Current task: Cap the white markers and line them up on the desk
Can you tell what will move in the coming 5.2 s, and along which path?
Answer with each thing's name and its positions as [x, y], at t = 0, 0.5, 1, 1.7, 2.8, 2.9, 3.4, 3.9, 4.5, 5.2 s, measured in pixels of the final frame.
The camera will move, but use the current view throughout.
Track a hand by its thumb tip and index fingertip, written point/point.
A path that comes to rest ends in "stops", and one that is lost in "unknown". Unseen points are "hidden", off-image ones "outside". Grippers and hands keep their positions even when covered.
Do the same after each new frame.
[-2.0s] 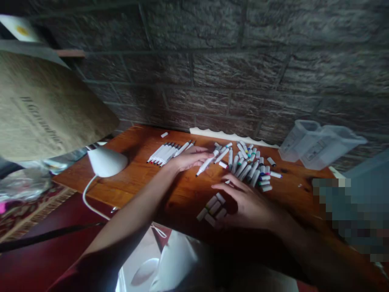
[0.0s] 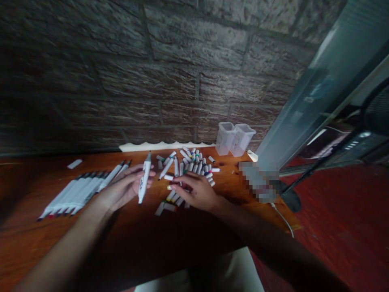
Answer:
white marker: [145, 178] [145, 173] [137, 176] [137, 184] [155, 201] [153, 204] [151, 212] [145, 187] [109, 190] [133, 173]
white cap with orange end: hidden hidden hidden hidden [187, 168] [188, 169] [189, 168] [188, 174] [182, 185] [182, 180]
left hand: [144, 175]/[150, 167] [143, 175]/[148, 164] [137, 169]/[141, 165] [143, 180]/[148, 174] [155, 199]/[170, 192] [156, 195]/[169, 192] [155, 209]/[166, 196] [151, 178]/[151, 174] [119, 180]/[114, 186] [136, 176]/[132, 179]
right hand: [172, 189]/[173, 184] [175, 189]/[173, 186] [175, 190]/[174, 190] [169, 213]/[171, 211] [185, 172]/[184, 173] [187, 171]/[184, 171] [188, 168]/[190, 174] [186, 178]/[183, 174] [180, 187]/[180, 184] [180, 184]/[180, 182]

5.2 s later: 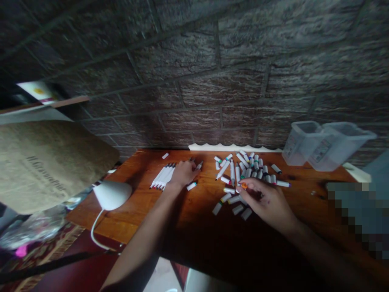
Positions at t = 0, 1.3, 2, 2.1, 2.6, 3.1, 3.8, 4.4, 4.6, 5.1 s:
white marker: [198, 169] [196, 170] [192, 179] [192, 179] [192, 179] [192, 179] hidden hidden hidden hidden
white cap with orange end: [241, 187] [241, 190] [241, 191] [241, 193] [240, 189] [237, 195] [232, 202] [239, 196] [239, 194] [231, 206]
left hand: [199, 172]/[196, 174] [198, 173]/[196, 171] [173, 186]/[174, 187] [174, 187]/[175, 188] [178, 176]/[177, 175] [179, 173]/[177, 166] [187, 176]/[184, 180] [183, 181]/[187, 180] [183, 179]/[188, 175] [182, 178]/[184, 176]
right hand: [240, 192]/[239, 189] [239, 194]/[239, 189] [239, 196]/[237, 192] [237, 197]/[237, 192] [239, 195]/[237, 191] [235, 197]/[232, 194] [233, 208]/[226, 203] [238, 200]/[233, 195] [239, 199]/[233, 194] [232, 210]/[222, 205]

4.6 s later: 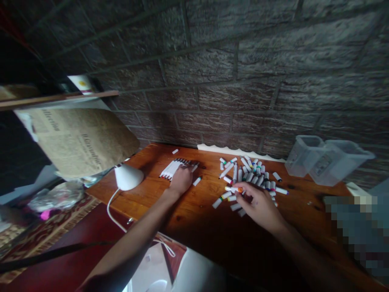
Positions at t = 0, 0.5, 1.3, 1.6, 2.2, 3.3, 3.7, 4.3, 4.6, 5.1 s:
white cap with orange end: [238, 190] [230, 200] hidden hidden hidden hidden hidden hidden hidden hidden
white marker: hidden hidden hidden hidden hidden [246, 172] [221, 171] [195, 170] [193, 168] [188, 174]
left hand: [190, 172]/[194, 170] [189, 170]/[190, 169] [184, 147]/[183, 144] [181, 149]/[179, 152] [222, 177]/[226, 170] [230, 171]/[233, 172] [226, 175]/[223, 181] [194, 173]/[189, 175] [190, 171]/[188, 169] [233, 169]/[228, 167]
right hand: [238, 194]/[233, 190] [230, 202]/[222, 197] [214, 209]/[210, 197] [217, 201]/[215, 199] [249, 179]/[249, 179] [248, 172]/[247, 168] [241, 175]/[239, 169] [240, 176]/[239, 174] [243, 179]/[241, 177] [244, 180]/[245, 179]

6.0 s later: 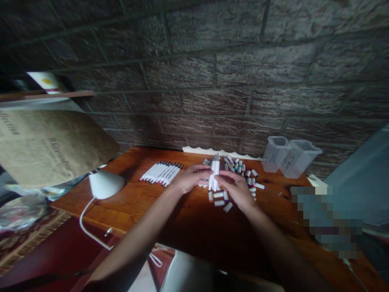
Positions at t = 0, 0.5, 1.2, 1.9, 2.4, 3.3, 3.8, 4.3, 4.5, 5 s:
white marker: [212, 173] [207, 172] [184, 178] [179, 173] [175, 176] hidden hidden hidden hidden hidden
white marker: [216, 172] [212, 175] [187, 181] [182, 173] [178, 177] hidden hidden hidden hidden hidden
white marker: hidden hidden [217, 169] [218, 171] [211, 166] [187, 180] [190, 174] [186, 181] [188, 180] hidden
white marker: hidden hidden hidden hidden hidden hidden [236, 180] [234, 174] [227, 176] [219, 175]
left hand: [216, 173]/[216, 171] [209, 181]/[211, 175] [186, 185]/[187, 182] [180, 176]/[179, 177] [212, 162]/[215, 166] [192, 176]/[187, 179] [192, 177]/[192, 175] [187, 177]/[191, 177] [191, 178]/[189, 180] [198, 172]/[199, 173]
right hand: [215, 177]/[214, 172] [211, 177]/[209, 176] [220, 179]/[218, 177] [223, 177]/[223, 174] [218, 176]/[216, 174] [231, 180]/[235, 177] [235, 175]/[235, 173] [232, 172]/[233, 169] [227, 173]/[226, 170] [221, 175]/[220, 171]

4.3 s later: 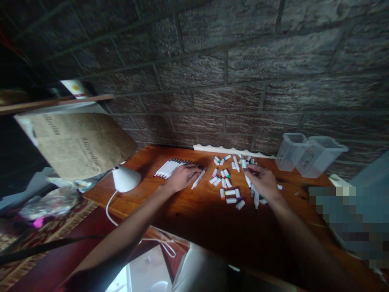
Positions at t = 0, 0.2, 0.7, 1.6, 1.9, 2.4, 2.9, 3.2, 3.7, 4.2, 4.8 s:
white marker: [246, 173] [240, 174] [232, 173] [197, 172] [198, 172] [192, 177] hidden hidden hidden hidden hidden
white marker: hidden hidden hidden [251, 183] [244, 179] [232, 178] [218, 171] [200, 180] [201, 170] [194, 174] hidden
white marker: [257, 199] [257, 199] [257, 199] [257, 199] [253, 196] [240, 190] [248, 188] [247, 187] [247, 188] [244, 181] [198, 172]
left hand: [199, 175]/[203, 174] [203, 175]/[201, 177] [210, 169]/[211, 171] [194, 179]/[191, 179] [200, 175]/[197, 172] [235, 178]/[235, 181] [220, 176]/[220, 172] [199, 180]/[205, 180] [200, 175]/[200, 176] [241, 179]/[242, 183] [199, 176]/[195, 179]
right hand: [244, 170]/[245, 167] [239, 171]/[238, 168] [234, 173]/[232, 169] [249, 180]/[255, 180] [242, 182]/[246, 184] [231, 182]/[229, 183] [242, 171]/[239, 170] [242, 171]/[239, 169] [241, 171]/[238, 171] [245, 167]/[243, 167] [237, 170]/[236, 169]

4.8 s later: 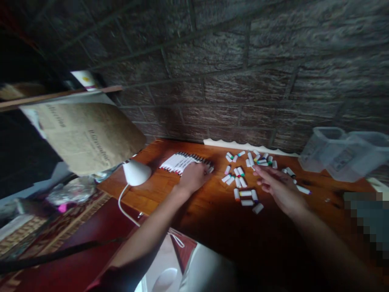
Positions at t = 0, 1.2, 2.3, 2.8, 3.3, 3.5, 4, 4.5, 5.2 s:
white marker: [209, 170] [205, 178] hidden hidden hidden hidden hidden hidden hidden
white marker: hidden hidden [227, 160] [231, 169] [219, 164] [227, 163] [229, 165] stops
right hand: [255, 170]/[252, 169] [245, 185]/[244, 180] [251, 191]/[250, 186] [250, 183]/[249, 178] [260, 175]/[257, 175] [257, 176]/[255, 176] [251, 180]/[247, 181] [268, 177]/[266, 175] [255, 177]/[252, 171]

